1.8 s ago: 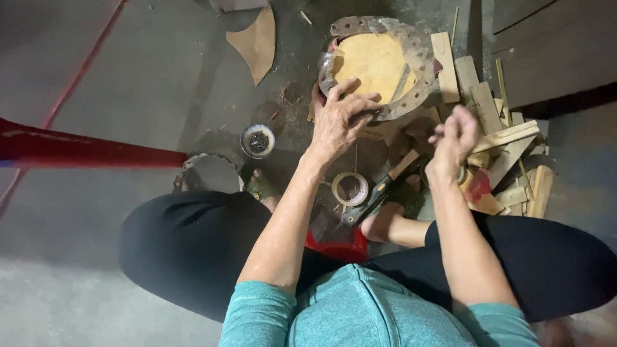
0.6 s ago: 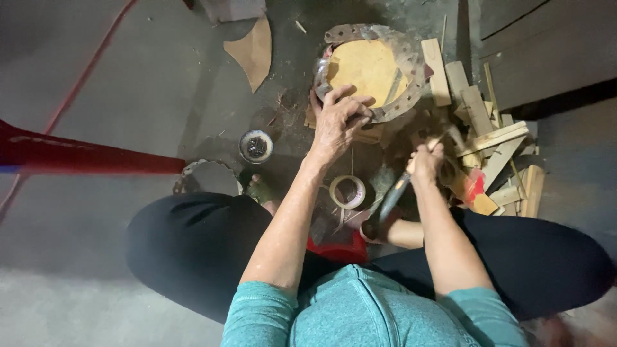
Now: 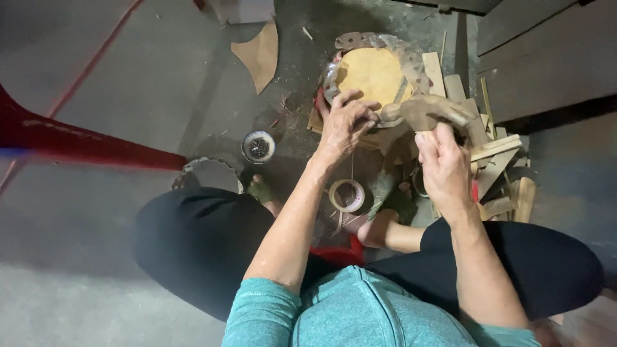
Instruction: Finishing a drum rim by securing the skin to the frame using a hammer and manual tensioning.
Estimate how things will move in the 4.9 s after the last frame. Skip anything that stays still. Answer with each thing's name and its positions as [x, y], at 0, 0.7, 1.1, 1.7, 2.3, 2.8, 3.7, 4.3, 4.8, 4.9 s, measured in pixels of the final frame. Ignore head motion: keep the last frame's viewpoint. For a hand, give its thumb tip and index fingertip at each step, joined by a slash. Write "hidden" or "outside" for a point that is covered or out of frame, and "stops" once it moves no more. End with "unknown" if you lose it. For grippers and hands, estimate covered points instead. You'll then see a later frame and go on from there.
claw hammer with black grip: [431, 130] [419, 129] [419, 130] [448, 127] [415, 130] [454, 130] [443, 133] [415, 128] [445, 132] [463, 135]
left hand: [374, 121]/[373, 119] [373, 121]/[370, 120] [373, 121]/[369, 119] [370, 121]/[369, 119] [371, 122]/[368, 119] [368, 125]/[370, 106] [370, 127]/[369, 113] [368, 127]/[366, 111] [366, 127]/[365, 114] [366, 126]/[369, 106]
right hand: [421, 136]/[428, 147] [400, 138]/[407, 141] [402, 140]/[408, 144] [434, 133]/[436, 143] [397, 137]/[404, 142] [441, 133]/[455, 155] [427, 138]/[432, 144] [403, 136]/[407, 140] [432, 126]/[433, 140] [461, 116]/[466, 130]

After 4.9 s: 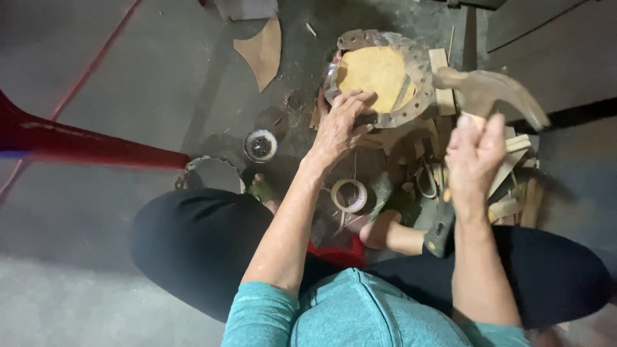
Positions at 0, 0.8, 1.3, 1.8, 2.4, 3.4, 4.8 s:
claw hammer with black grip: [467, 140] [444, 150] [392, 194] [386, 187] stops
left hand: [368, 127]/[371, 107] [371, 136]/[377, 109] [333, 105]/[352, 89] [333, 95]/[323, 74] [338, 90]/[329, 69] [344, 54]/[341, 57] [340, 66]/[335, 56]
right hand: [465, 120]/[470, 134] [481, 108]/[466, 109] [424, 165]/[418, 167] [468, 94]/[452, 82] [433, 77]/[432, 57] [413, 76]/[425, 53] [421, 66]/[434, 49]

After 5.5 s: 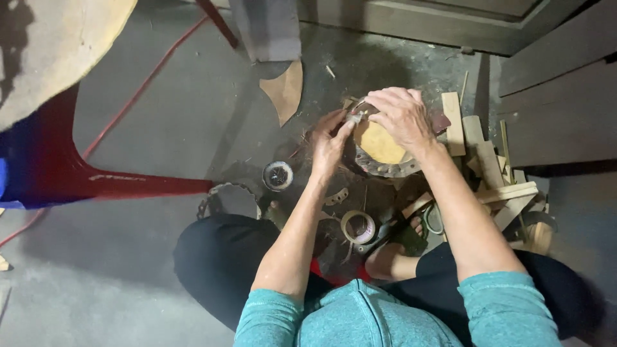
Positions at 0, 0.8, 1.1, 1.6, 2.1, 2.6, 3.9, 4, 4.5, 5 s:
left hand: [354, 122]/[347, 111] [357, 121]/[343, 109] [358, 120]/[341, 105] [361, 120]/[347, 106] [358, 121]/[345, 109] [360, 126]/[350, 105] [365, 124]/[352, 105] [364, 123]/[353, 105] [361, 123]/[356, 104] [360, 100]/[365, 95]
right hand: [370, 119]/[366, 101] [365, 116]/[363, 102] [432, 93]/[438, 68] [444, 153]/[435, 147] [435, 149]/[440, 137] [426, 143]/[436, 132] [427, 140]/[435, 126] [425, 141]/[434, 127] [427, 137]/[435, 114] [427, 134]/[434, 115]

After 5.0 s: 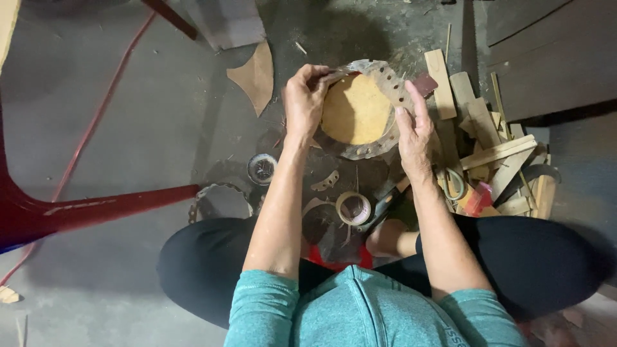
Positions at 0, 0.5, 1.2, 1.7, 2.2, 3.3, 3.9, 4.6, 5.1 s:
left hand: [325, 79]/[330, 73] [321, 91]/[318, 91] [328, 83]/[331, 83] [321, 78]/[324, 83] [330, 81]/[334, 80] [334, 76]/[323, 81] [336, 77]/[333, 82] [337, 78]/[335, 74] [287, 104]/[284, 91]
right hand: [402, 108]/[408, 84] [398, 107]/[405, 86] [356, 71]/[357, 66] [354, 77]/[350, 74] [350, 70]/[349, 65] [350, 62]/[347, 56] [387, 90]/[388, 63] [345, 112]/[348, 77] [349, 110]/[348, 77]

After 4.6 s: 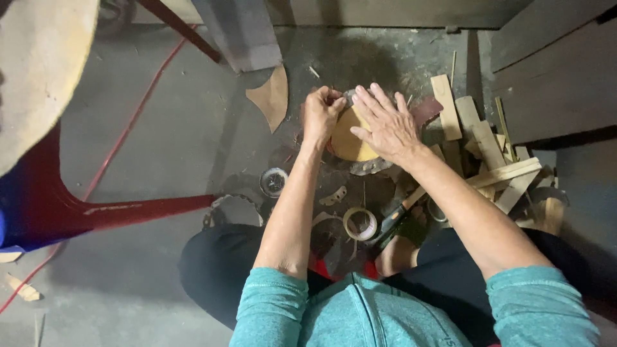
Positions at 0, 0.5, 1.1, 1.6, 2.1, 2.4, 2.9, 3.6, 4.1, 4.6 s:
left hand: [345, 100]/[342, 96] [298, 121]/[296, 110] [329, 135]/[324, 128] [331, 135]/[326, 129] [331, 133]/[338, 120] [332, 132]/[339, 117] [331, 135]/[335, 105] [336, 124]/[346, 110] [330, 118]/[349, 98] [334, 124]/[343, 111]
right hand: [350, 131]/[354, 99] [355, 129]/[355, 99] [360, 126]/[354, 99] [359, 127]/[353, 99] [358, 120]/[352, 98] [357, 121]/[347, 100] [355, 121]/[351, 96] [357, 84]/[355, 76] [366, 83]/[365, 64] [367, 112]/[375, 83]

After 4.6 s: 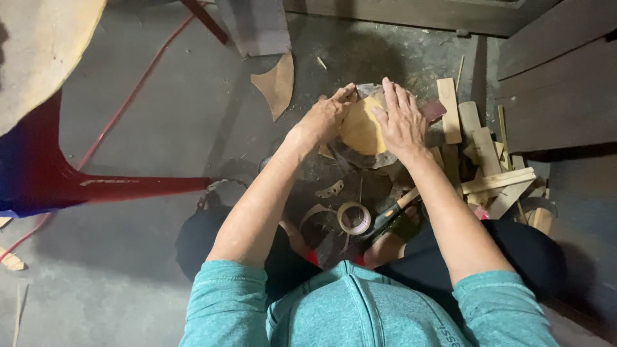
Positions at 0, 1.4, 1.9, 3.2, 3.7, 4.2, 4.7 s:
small drum with perforated hide rim: [370, 126] [372, 131] [378, 131] [381, 135] [386, 138] stops
left hand: [341, 119]/[351, 106] [340, 130]/[357, 98] [345, 137]/[351, 103] [357, 155]/[346, 122] [359, 160]/[349, 125] [363, 160]/[354, 123] [363, 161]/[336, 116]
right hand: [375, 109]/[386, 80] [426, 153]/[409, 148] [439, 132]/[414, 130] [430, 111]/[428, 126] [431, 132]/[438, 107] [394, 148]/[401, 124] [370, 156]/[368, 144]

